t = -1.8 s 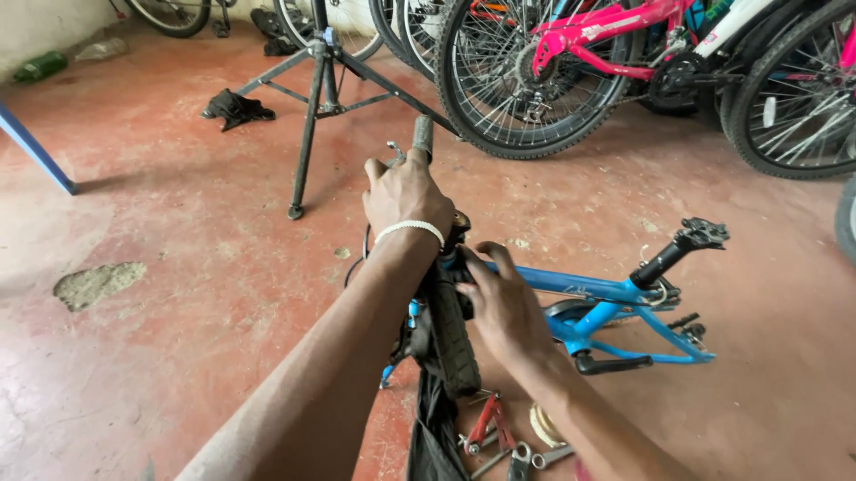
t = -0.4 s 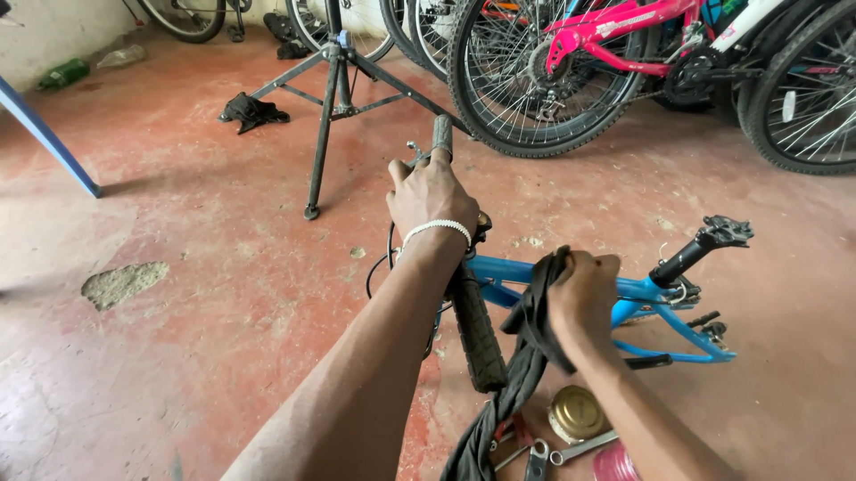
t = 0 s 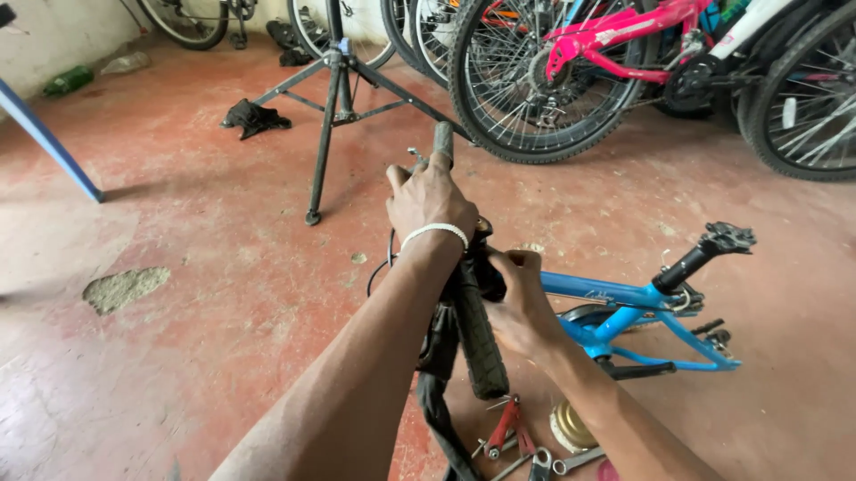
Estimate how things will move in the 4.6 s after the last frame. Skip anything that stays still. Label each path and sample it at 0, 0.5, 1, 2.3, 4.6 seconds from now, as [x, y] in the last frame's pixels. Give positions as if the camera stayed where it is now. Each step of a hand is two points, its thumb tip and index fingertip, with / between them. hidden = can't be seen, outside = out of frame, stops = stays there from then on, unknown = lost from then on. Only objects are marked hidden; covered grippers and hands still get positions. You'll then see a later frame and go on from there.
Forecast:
black cleaning rag: [439, 367] [455, 418] [473, 395] [481, 379] [458, 404]
right hand: [468, 280]/[477, 264] [430, 324]/[445, 298] [498, 225]/[481, 212] [525, 236]/[519, 235] [463, 301]/[454, 278]

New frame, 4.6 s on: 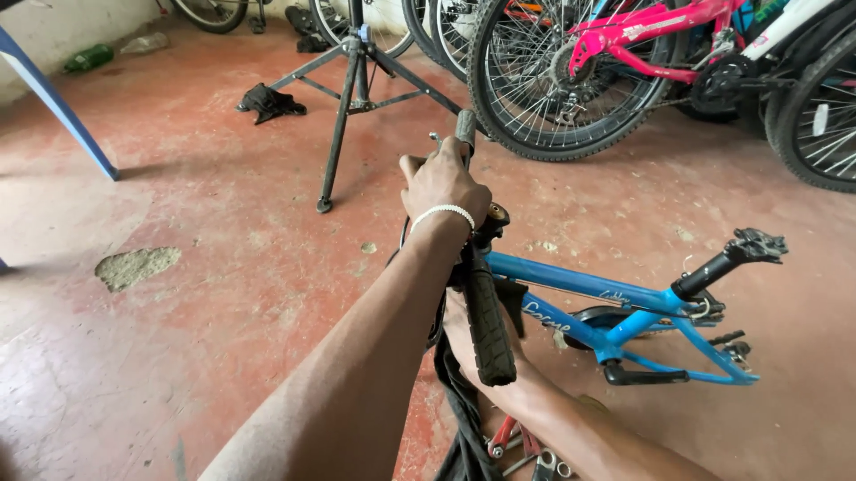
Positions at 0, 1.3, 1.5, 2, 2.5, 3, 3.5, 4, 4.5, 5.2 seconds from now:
black cleaning rag: [457, 394] [441, 412] [442, 415] [438, 396] [442, 450] [465, 426] stops
left hand: [472, 193]/[467, 156] [458, 188]/[464, 155] [454, 189]/[461, 157] [454, 191]/[462, 154] [452, 195]/[462, 157] [466, 194]/[466, 161] [463, 191]/[468, 159] [458, 193]/[469, 153] [452, 175]/[428, 176] [422, 194]/[437, 199]
right hand: [466, 295]/[458, 272] [423, 340]/[400, 305] [421, 351]/[393, 319] [452, 399]/[433, 349] [411, 475]/[411, 464] [489, 299]/[486, 306] [478, 316]/[464, 341] [549, 350]/[539, 354] [515, 286]/[490, 330] [426, 244]/[433, 274]

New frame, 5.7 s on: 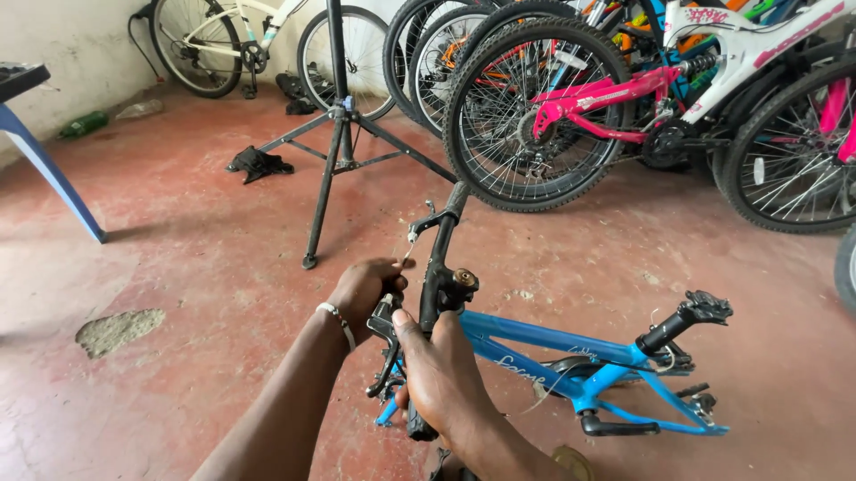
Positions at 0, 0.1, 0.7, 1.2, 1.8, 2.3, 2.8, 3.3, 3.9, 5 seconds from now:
blue bicycle frame with handlebar: [524, 347] [523, 348] [523, 352] [514, 343] [523, 345] [527, 341] [528, 336] [522, 331] [520, 319] [532, 318]
left hand: [392, 264]/[408, 265] [395, 257]/[408, 256] [406, 250]/[407, 264] [393, 260]/[404, 269] [387, 280]/[392, 294] [392, 296]/[374, 296] [391, 241]/[403, 268] [394, 254]/[402, 262] [397, 301]/[398, 310] [467, 238]/[412, 235]
right hand: [400, 316]/[408, 334] [401, 318]/[410, 333] [418, 313]/[425, 351] [417, 302]/[418, 345] [414, 298]/[421, 327] [417, 266]/[417, 305] [416, 267]/[425, 296] [414, 279]/[417, 318] [416, 272]/[422, 318] [635, 355]/[641, 332]

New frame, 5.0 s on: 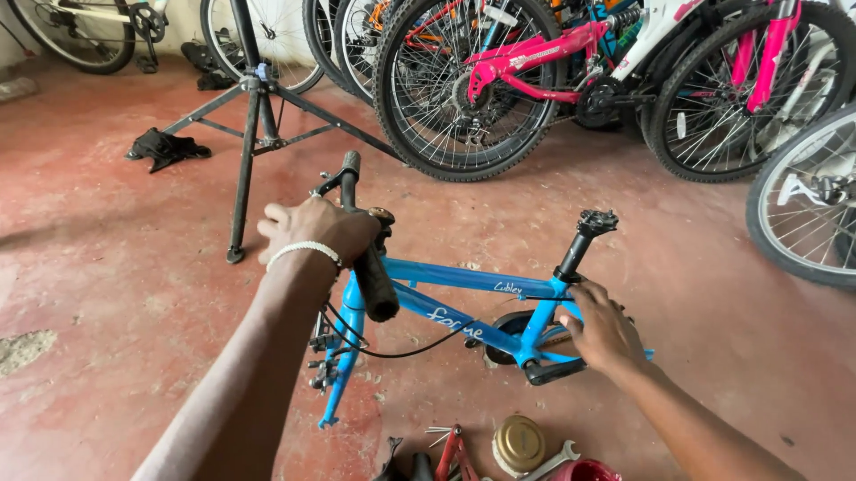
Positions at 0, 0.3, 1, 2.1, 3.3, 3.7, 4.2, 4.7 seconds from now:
blue bicycle frame with handlebar: [457, 294] [448, 300] [450, 295] [449, 295] [459, 303] [463, 308] stops
left hand: [380, 220]/[326, 223] [366, 242]/[323, 237] [367, 231]/[334, 231] [370, 217]/[329, 238] [360, 240]/[348, 246] [369, 243]/[354, 257] [378, 243]/[337, 246] [391, 194]/[353, 193]
right hand: [570, 317]/[574, 294] [559, 306]/[572, 302] [597, 309]/[612, 293] [481, 370]/[479, 387] [465, 375]/[461, 389] stops

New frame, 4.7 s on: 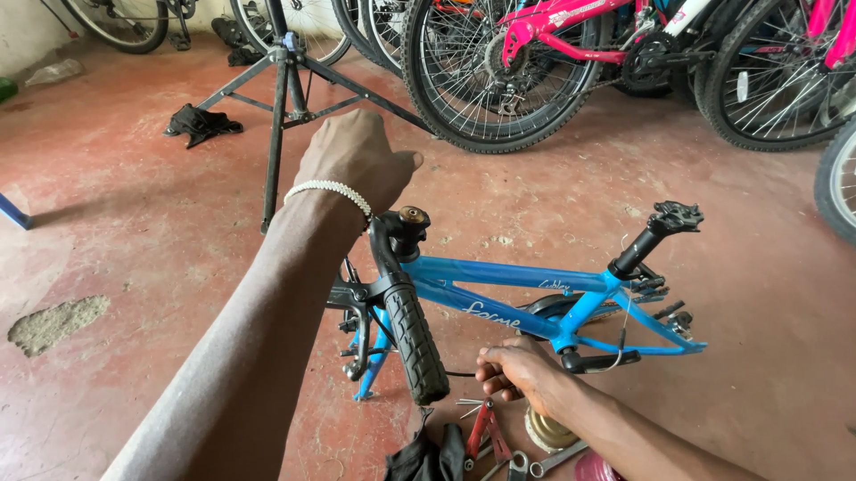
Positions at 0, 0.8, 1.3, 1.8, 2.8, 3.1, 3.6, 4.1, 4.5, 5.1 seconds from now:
blue bicycle frame with handlebar: [490, 290] [682, 280] stops
left hand: [413, 160]/[373, 159] [265, 78]/[270, 103] unknown

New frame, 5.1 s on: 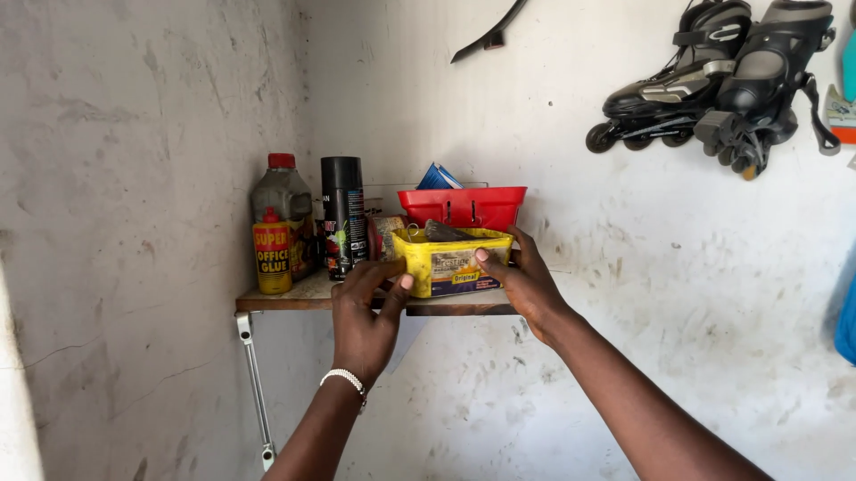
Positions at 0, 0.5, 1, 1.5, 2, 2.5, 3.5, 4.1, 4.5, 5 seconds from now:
yellow plastic tub: [452, 261] [456, 286] [449, 287] hidden hidden hidden hidden hidden hidden hidden
yellow glue bottle with red cap: [273, 254] [282, 271] [569, 436] outside hidden hidden hidden hidden hidden hidden
left hand: [408, 275]/[406, 273] [317, 295]/[261, 265] [586, 450]/[540, 398] outside unknown
right hand: [471, 250]/[507, 227] [503, 278]/[512, 263] [549, 400]/[558, 375] outside unknown

